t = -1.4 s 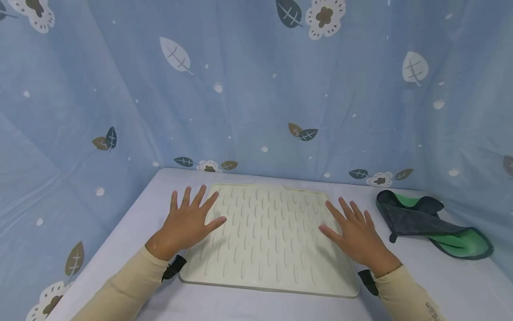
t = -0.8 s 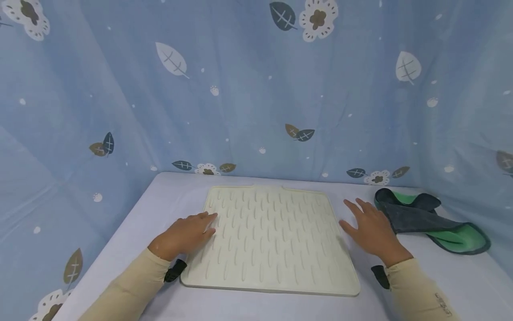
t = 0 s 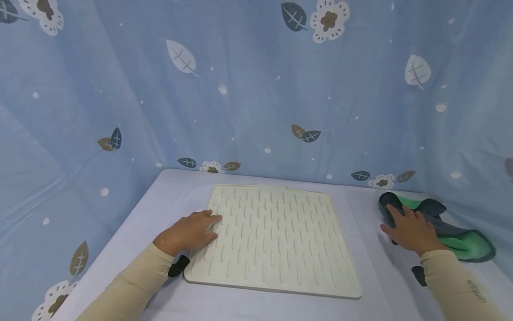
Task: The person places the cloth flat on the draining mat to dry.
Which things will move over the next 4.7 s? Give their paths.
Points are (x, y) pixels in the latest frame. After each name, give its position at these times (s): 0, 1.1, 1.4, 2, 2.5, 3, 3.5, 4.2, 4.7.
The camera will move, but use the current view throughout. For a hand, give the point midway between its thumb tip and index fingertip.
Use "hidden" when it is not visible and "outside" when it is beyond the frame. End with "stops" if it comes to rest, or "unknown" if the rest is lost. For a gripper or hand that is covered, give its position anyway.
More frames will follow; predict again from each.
dark gray and green cloth: (434, 226) (429, 226) (426, 224) (417, 224) (410, 223) (396, 221) (378, 220) (356, 215) (345, 215)
right hand: (390, 218) (399, 226) (401, 230) unknown

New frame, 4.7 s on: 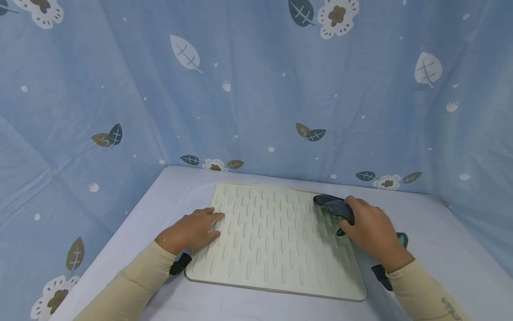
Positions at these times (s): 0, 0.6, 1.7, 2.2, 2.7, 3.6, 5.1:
dark gray and green cloth: (351, 218) (340, 219) (329, 222) (324, 224) (321, 228) (320, 230) (318, 232)
right hand: (345, 215) (331, 218) (305, 222) (297, 229) (291, 240) (289, 251) (287, 258)

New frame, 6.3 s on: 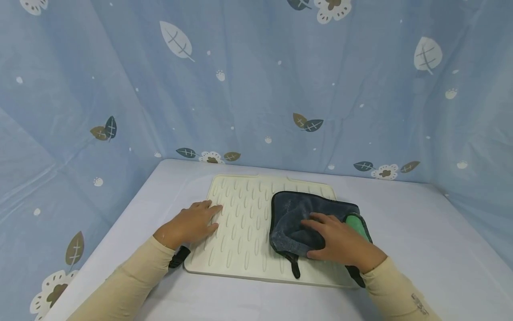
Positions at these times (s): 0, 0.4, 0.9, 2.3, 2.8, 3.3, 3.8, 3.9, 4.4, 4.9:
dark gray and green cloth: (314, 225) (315, 225) (314, 223) (306, 224) (305, 224) (302, 224) (299, 225) stops
left hand: (215, 218) (216, 217) (216, 217) (215, 217) (217, 214) (242, 224) (257, 242) (256, 242) (249, 243) (245, 240)
right hand: (304, 242) (307, 242) (306, 237) (293, 240) (301, 237) (295, 239) (289, 246) (289, 247) (289, 252) (289, 255)

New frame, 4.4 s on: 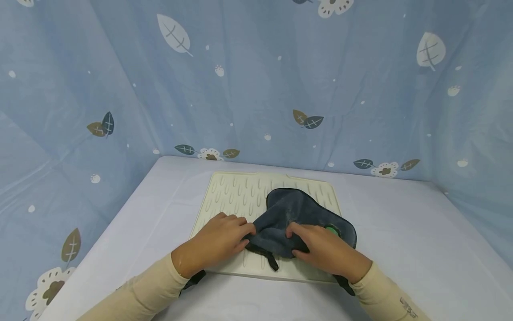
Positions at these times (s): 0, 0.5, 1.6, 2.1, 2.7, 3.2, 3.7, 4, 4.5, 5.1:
left hand: (248, 242) (244, 239) (244, 236) (247, 242) (260, 255) (257, 261) (249, 253) (248, 250) (245, 243) (241, 254)
right hand: (288, 250) (288, 253) (292, 249) (289, 254) (286, 258) (281, 263) (278, 263) (283, 259) (295, 252) (301, 258)

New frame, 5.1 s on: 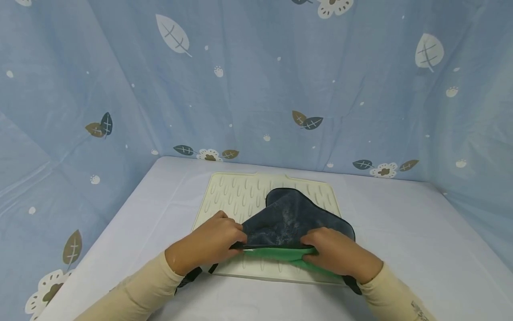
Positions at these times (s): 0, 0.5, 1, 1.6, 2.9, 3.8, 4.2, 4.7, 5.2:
dark gray and green cloth: (288, 225) (288, 228) (286, 231) (286, 237) (287, 239) (286, 240) (287, 241) (281, 240) (279, 238)
left hand: (240, 255) (239, 260) (246, 232) (251, 234) (261, 244) (259, 244) (257, 240) (246, 224) (240, 218)

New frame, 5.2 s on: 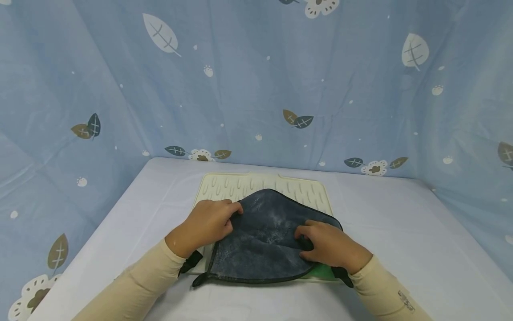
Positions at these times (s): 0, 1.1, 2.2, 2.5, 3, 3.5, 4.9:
left hand: (231, 218) (234, 223) (237, 209) (235, 206) (232, 209) (231, 214) (232, 218)
right hand: (297, 252) (296, 252) (293, 252) (290, 252) (289, 251) (291, 246) (310, 228)

